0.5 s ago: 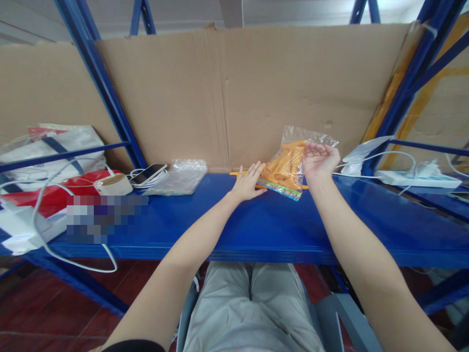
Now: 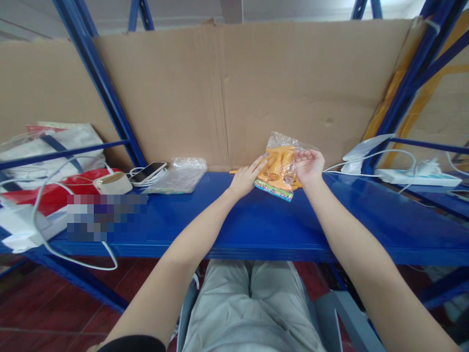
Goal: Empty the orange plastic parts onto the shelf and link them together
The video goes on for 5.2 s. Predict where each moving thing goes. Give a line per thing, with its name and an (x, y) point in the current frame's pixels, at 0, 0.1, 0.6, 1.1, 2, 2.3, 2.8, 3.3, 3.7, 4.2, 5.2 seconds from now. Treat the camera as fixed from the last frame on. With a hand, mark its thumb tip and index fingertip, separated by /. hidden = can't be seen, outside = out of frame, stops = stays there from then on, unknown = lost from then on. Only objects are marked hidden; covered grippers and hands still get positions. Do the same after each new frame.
clear plastic bag with colorful header: (282, 167) (280, 166) (250, 161) (251, 167) (257, 165) (259, 166) (258, 166) (258, 163) (258, 164) stops
left hand: (254, 177)/(265, 162) (253, 176)/(261, 161) (231, 171)/(237, 157) (236, 177)/(241, 163) (243, 168)/(247, 166) (247, 167)/(247, 166) (245, 172)/(242, 177) (245, 160)/(246, 162) (245, 160)/(247, 159) (246, 163)/(247, 166) (246, 166)/(248, 168)
right hand: (308, 147)/(309, 153) (305, 148)/(306, 153) (266, 178)/(259, 164) (262, 175)/(255, 167) (271, 164)/(266, 165) (273, 160)/(269, 164) (275, 157)/(273, 161) (270, 162)/(271, 167) (270, 160)/(273, 165) (266, 168)/(265, 164) (265, 168)/(263, 164)

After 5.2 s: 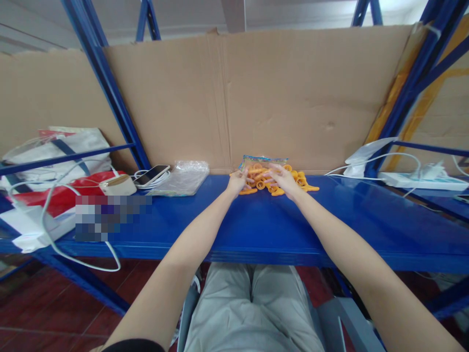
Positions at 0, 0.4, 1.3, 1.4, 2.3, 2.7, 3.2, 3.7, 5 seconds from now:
clear plastic bag with colorful header: (262, 169) (260, 163) (269, 162) (269, 168) (259, 179) (261, 180) (263, 180) (265, 189) (271, 170)
right hand: (266, 171)/(265, 167) (268, 166)/(268, 168) (289, 151)/(284, 155) (284, 156)/(285, 157) (274, 170)/(275, 168) (270, 163)/(274, 169) (278, 164)/(281, 169) (271, 167)/(275, 174) (291, 157)/(290, 163)

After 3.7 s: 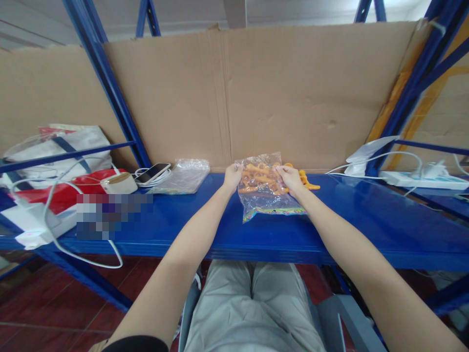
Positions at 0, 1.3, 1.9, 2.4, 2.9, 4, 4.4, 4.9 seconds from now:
clear plastic bag with colorful header: (265, 187) (271, 168) (275, 148) (278, 166) (271, 165) (267, 192) (271, 180) (252, 152)
left hand: (244, 164)/(242, 170) (245, 157)/(250, 170) (262, 176)/(256, 183) (246, 160)/(247, 170) (243, 169)/(242, 169) unknown
right hand: (272, 165)/(276, 172) (292, 155)/(291, 161) (295, 156)/(294, 161) (301, 164)/(302, 164) (295, 165)/(296, 166) (280, 167)/(286, 172) (291, 160)/(294, 166) (285, 156)/(283, 166)

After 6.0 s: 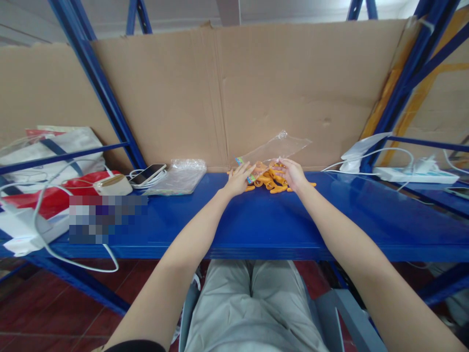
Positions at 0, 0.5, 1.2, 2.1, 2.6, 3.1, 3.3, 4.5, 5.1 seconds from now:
clear plastic bag with colorful header: (273, 154) (265, 163) (218, 131) hidden hidden (178, 175) stops
orange T-shaped plastic part: hidden hidden hidden hidden hidden hidden hidden (256, 155) (264, 169)
left hand: (247, 182)/(255, 167) (245, 173)/(258, 162) (209, 165)/(215, 151) unknown
right hand: (276, 159)/(277, 161) (276, 156)/(278, 162) (265, 177)/(263, 170) (263, 186)/(261, 173) (265, 186)/(262, 175) (263, 182)/(262, 179) (264, 180)/(262, 179) (251, 179)/(248, 179) (263, 172)/(258, 164)

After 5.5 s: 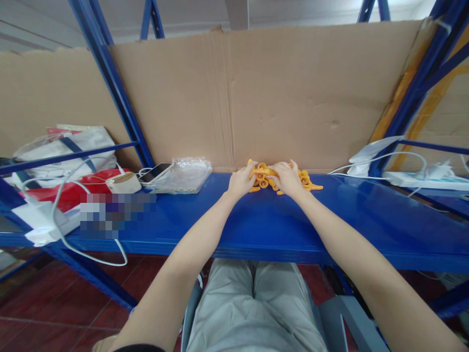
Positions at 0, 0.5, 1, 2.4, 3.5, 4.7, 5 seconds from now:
orange T-shaped plastic part: (252, 168) (254, 171) (254, 172) (250, 168) (227, 181) (218, 175) (219, 174)
left hand: (253, 174)/(257, 164) (256, 175)/(257, 166) (255, 177)/(257, 167) (246, 173)/(252, 163) (228, 181)/(231, 175) (223, 182)/(218, 179) (223, 181)/(219, 179)

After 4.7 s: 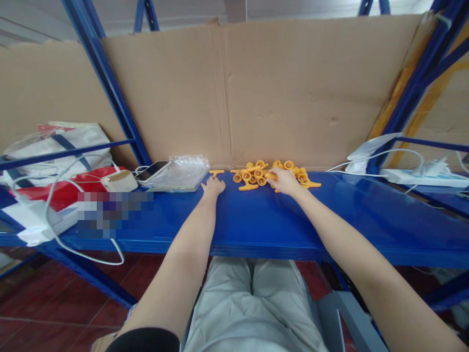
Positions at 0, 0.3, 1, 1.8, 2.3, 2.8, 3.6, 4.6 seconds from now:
orange T-shaped plastic part: (270, 176) (271, 176) (271, 176) (272, 172) (316, 167) (315, 170) (314, 175) (309, 169)
left hand: (222, 180)/(216, 177) (222, 179)/(217, 177) (219, 180)/(214, 176) (218, 179)/(214, 176) (220, 178)/(217, 174) (232, 173)/(234, 170) stops
right hand: (268, 178)/(266, 173) (267, 179)/(265, 174) (267, 180)/(265, 174) (268, 174)/(267, 170) (309, 168)/(310, 165) unknown

